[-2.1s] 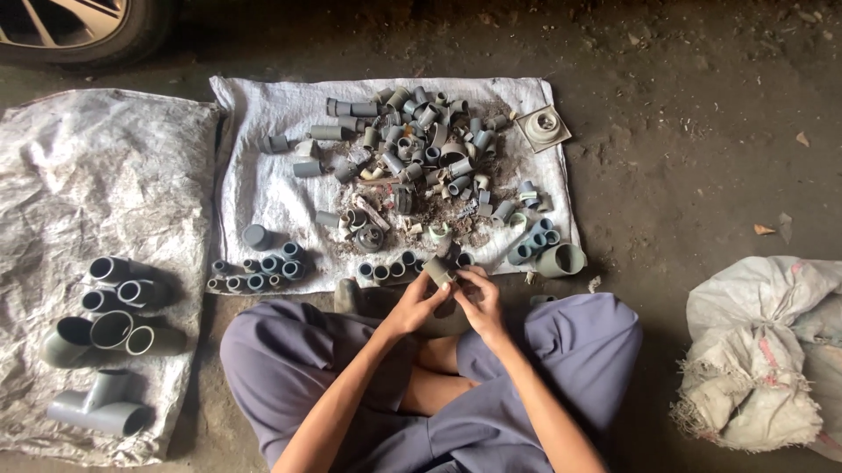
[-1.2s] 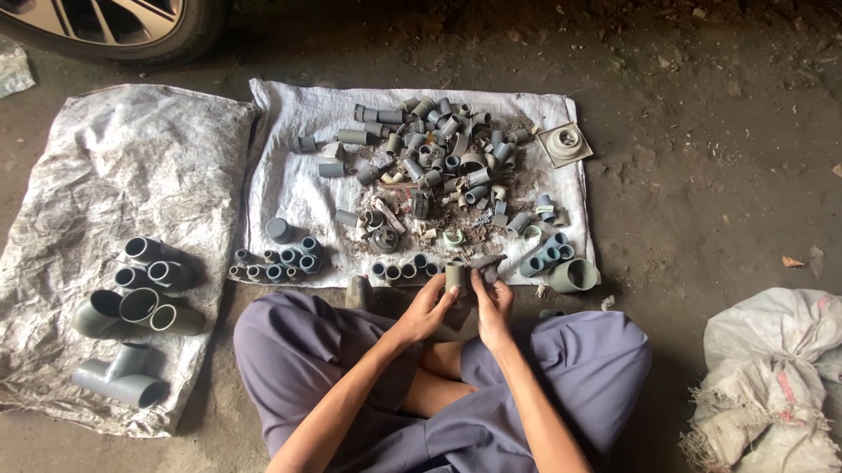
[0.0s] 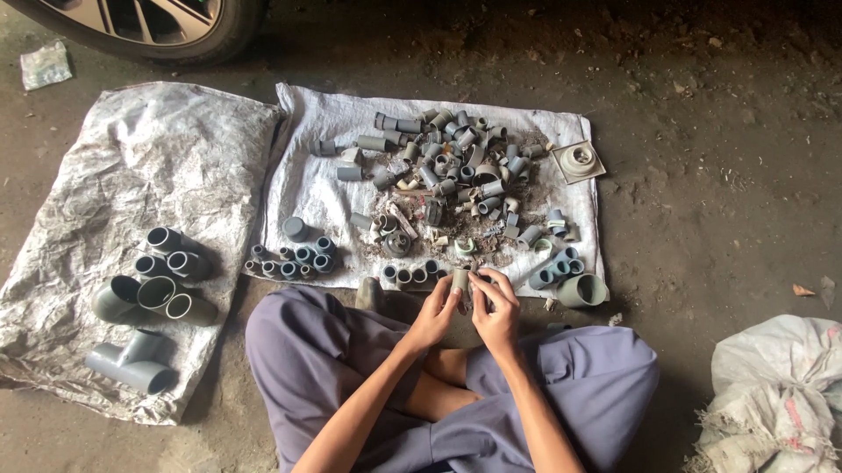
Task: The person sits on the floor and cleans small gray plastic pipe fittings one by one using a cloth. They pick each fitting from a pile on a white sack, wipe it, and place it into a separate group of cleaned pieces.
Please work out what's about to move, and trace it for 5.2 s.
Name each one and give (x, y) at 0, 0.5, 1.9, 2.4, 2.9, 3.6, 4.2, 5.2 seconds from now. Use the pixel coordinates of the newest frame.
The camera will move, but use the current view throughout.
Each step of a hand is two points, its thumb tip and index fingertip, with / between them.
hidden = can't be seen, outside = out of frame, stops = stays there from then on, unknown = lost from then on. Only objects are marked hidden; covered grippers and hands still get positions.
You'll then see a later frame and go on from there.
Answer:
left hand: (456, 289)/(461, 273) (456, 288)/(460, 273) (449, 285)/(455, 272) (456, 291)/(462, 283) (463, 295)/(470, 290) (445, 286)/(459, 280) (453, 286)/(461, 278) (462, 299)/(467, 284)

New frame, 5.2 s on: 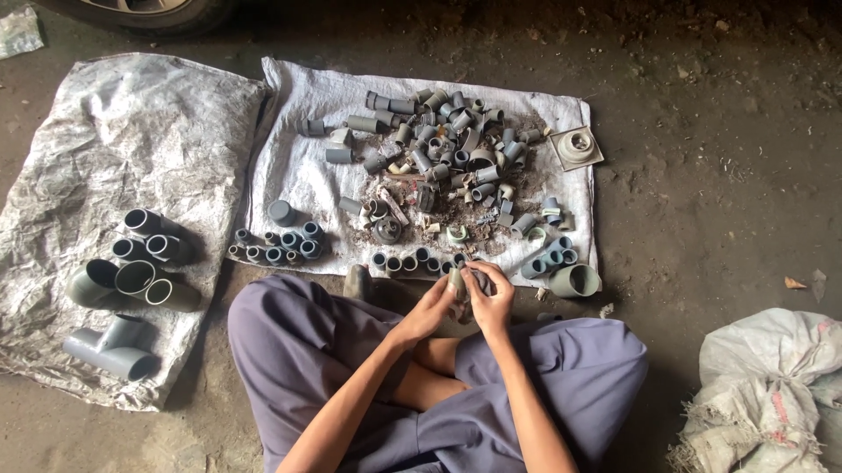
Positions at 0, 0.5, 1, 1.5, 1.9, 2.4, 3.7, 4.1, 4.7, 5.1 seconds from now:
small gray pipe fitting: (455, 281) (456, 283) (460, 282) (442, 270) (453, 283) (450, 277) (447, 270) (448, 269) (445, 271) (452, 275)
left hand: (453, 287)/(459, 272) (448, 284)/(457, 270) (449, 282)/(464, 271) (438, 271)/(445, 265) (445, 278)/(454, 278) (452, 284)/(459, 283) (445, 274)/(459, 270) (442, 276)/(444, 265) (436, 274)/(442, 278) (452, 283)/(458, 280)
right hand: (463, 270)/(466, 265) (461, 270)/(460, 265) (472, 268)/(474, 264) (453, 280)/(454, 275) (460, 271)/(458, 269) (460, 270)/(461, 267) (459, 278)/(458, 275) (452, 282)/(452, 281) (453, 281)/(451, 280) (465, 271)/(466, 268)

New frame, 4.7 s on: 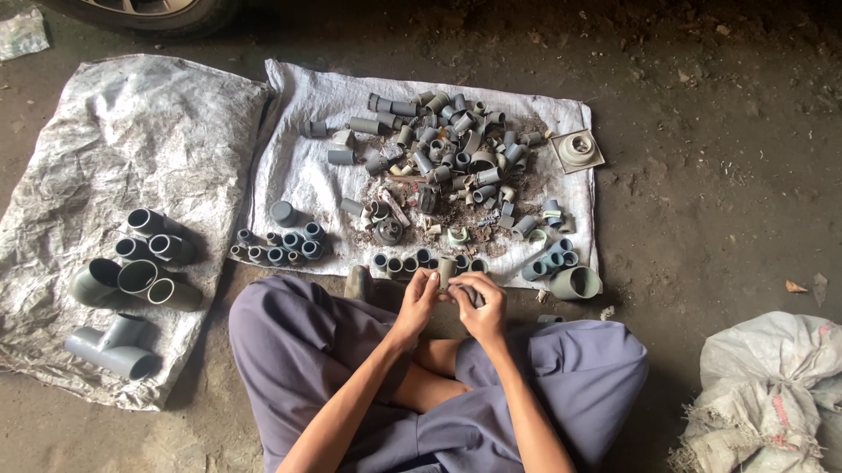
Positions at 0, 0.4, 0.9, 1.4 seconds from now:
dark gray wiping cloth: (472, 296) (481, 287) stops
left hand: (436, 275)/(443, 279) (452, 284)/(458, 281) (448, 282)/(458, 276) (441, 279)/(455, 274)
right hand: (453, 283)/(451, 281) (465, 272)/(466, 269) (467, 274)/(466, 273) (475, 273)/(477, 269)

